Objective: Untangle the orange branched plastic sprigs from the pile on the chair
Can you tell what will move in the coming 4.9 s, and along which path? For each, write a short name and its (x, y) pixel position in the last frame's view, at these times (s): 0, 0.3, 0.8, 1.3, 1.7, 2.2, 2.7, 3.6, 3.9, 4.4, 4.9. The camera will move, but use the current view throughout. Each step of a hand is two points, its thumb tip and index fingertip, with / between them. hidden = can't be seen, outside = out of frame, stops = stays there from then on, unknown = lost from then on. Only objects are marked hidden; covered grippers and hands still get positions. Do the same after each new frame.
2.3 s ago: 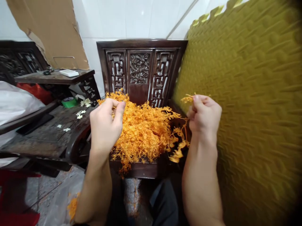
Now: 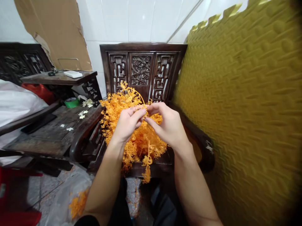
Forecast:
orange branched plastic sprig: (147, 119) (148, 113) (157, 118) (162, 122) (157, 117) (172, 126) (156, 119) (148, 111) (153, 115) (177, 123) (153, 113)
left hand: (147, 108)/(147, 112) (152, 108)/(148, 111) (153, 114)/(140, 125) (158, 118)/(147, 128) (157, 115)/(148, 127) (144, 108)/(150, 109) (148, 109)/(145, 110) (152, 116)/(138, 123) (154, 116)/(138, 123) (159, 118)/(153, 128) (145, 105)/(144, 106)
right hand: (147, 117)/(147, 111) (151, 113)/(149, 115) (161, 109)/(154, 108) (152, 108)/(152, 114) (154, 105)/(153, 111) (166, 101)/(167, 110) (155, 104)/(154, 109) (147, 110)/(145, 112) (146, 110)/(150, 119) (179, 94)/(179, 105) (152, 107)/(154, 115)

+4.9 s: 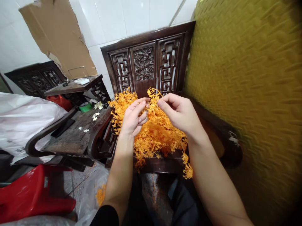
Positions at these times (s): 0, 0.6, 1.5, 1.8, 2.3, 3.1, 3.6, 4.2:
orange branched plastic sprig: (158, 108) (155, 109) (156, 112) (157, 117) (158, 111) (158, 111) (182, 109) (166, 111)
left hand: (148, 101)/(148, 101) (157, 109)/(150, 108) (155, 113)/(151, 104) (149, 109)/(148, 106) (153, 107)/(149, 107) (156, 107)/(151, 110) (155, 111)/(148, 115) (143, 103)/(145, 100)
right hand: (155, 101)/(160, 109) (151, 107)/(157, 115) (156, 100)/(152, 103) (154, 105)/(153, 102) (158, 102)/(158, 96) (154, 99)/(154, 106) (181, 85)/(179, 93) (155, 104)/(152, 102)

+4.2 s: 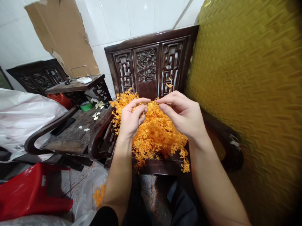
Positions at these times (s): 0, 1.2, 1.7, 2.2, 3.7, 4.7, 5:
orange branched plastic sprig: (170, 113) hidden hidden (183, 118) (154, 99) (164, 99) (153, 114)
handful of small orange plastic leaves: hidden (84, 125) (99, 200) hidden hidden hidden hidden
left hand: (147, 104)/(149, 101) (89, 117)/(91, 120) unknown

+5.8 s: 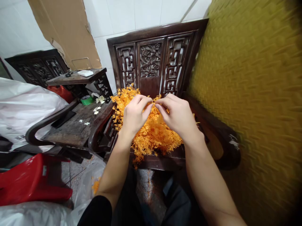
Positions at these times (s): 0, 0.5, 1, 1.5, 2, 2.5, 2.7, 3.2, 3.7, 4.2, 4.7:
orange branched plastic sprig: (155, 104) (158, 108) (162, 106) (157, 97) (152, 101) (157, 99) (178, 93) (158, 95) (151, 102) (157, 101) (176, 93)
left hand: (152, 104)/(153, 103) (151, 109)/(152, 111) (144, 105)/(140, 104) (143, 99)/(143, 105) (164, 108)/(155, 117) (166, 107)/(157, 122) (160, 110)/(159, 122) (142, 110)/(143, 105) (155, 104)/(149, 116) (162, 111)/(157, 123) (162, 122)/(156, 136)
right hand: (157, 105)/(154, 105) (161, 105)/(160, 108) (166, 103)/(164, 106) (165, 99)/(162, 102) (157, 101)/(155, 105) (163, 96)/(161, 101) (180, 90)/(179, 96) (165, 96)/(163, 100) (155, 103)/(153, 104) (156, 96)/(159, 104) (157, 91)/(157, 95)

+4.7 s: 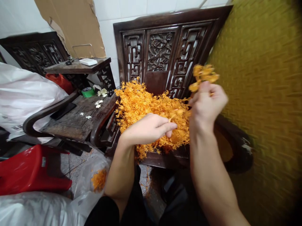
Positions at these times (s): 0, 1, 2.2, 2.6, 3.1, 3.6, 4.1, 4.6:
orange branched plastic sprig: (197, 90) (169, 103) (166, 103) (180, 100) (166, 106) (191, 92) (167, 100) (165, 101)
left hand: (177, 122)/(169, 136) (163, 114)/(157, 125) (163, 113)/(160, 125) (162, 110)/(155, 123) (161, 114)/(157, 124) (169, 118)/(164, 131) (164, 101)/(162, 103) (162, 105)/(162, 108)
right hand: (174, 86)/(171, 91) (158, 112)/(164, 108) (164, 108)/(170, 115) (167, 103)/(174, 108) (158, 110)/(166, 116) (178, 93)/(180, 99) (166, 104)/(165, 109) (162, 100)/(162, 102)

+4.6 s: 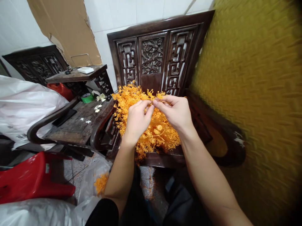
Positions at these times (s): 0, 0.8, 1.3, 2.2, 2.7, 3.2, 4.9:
orange branched plastic sprig: (156, 102) (162, 104) (157, 103) (166, 100) (163, 103) (158, 103) hidden
left hand: (154, 105)/(154, 108) (140, 101)/(144, 106) (147, 98)/(149, 105) (160, 106)/(151, 119) (145, 101)/(149, 97) (153, 98)/(154, 106) (83, 126)/(87, 126)
right hand: (152, 101)/(154, 103) (160, 97)/(162, 101) (153, 102)/(155, 105) (165, 89)/(168, 95) (155, 104)/(159, 108) (153, 105)/(158, 113) unknown

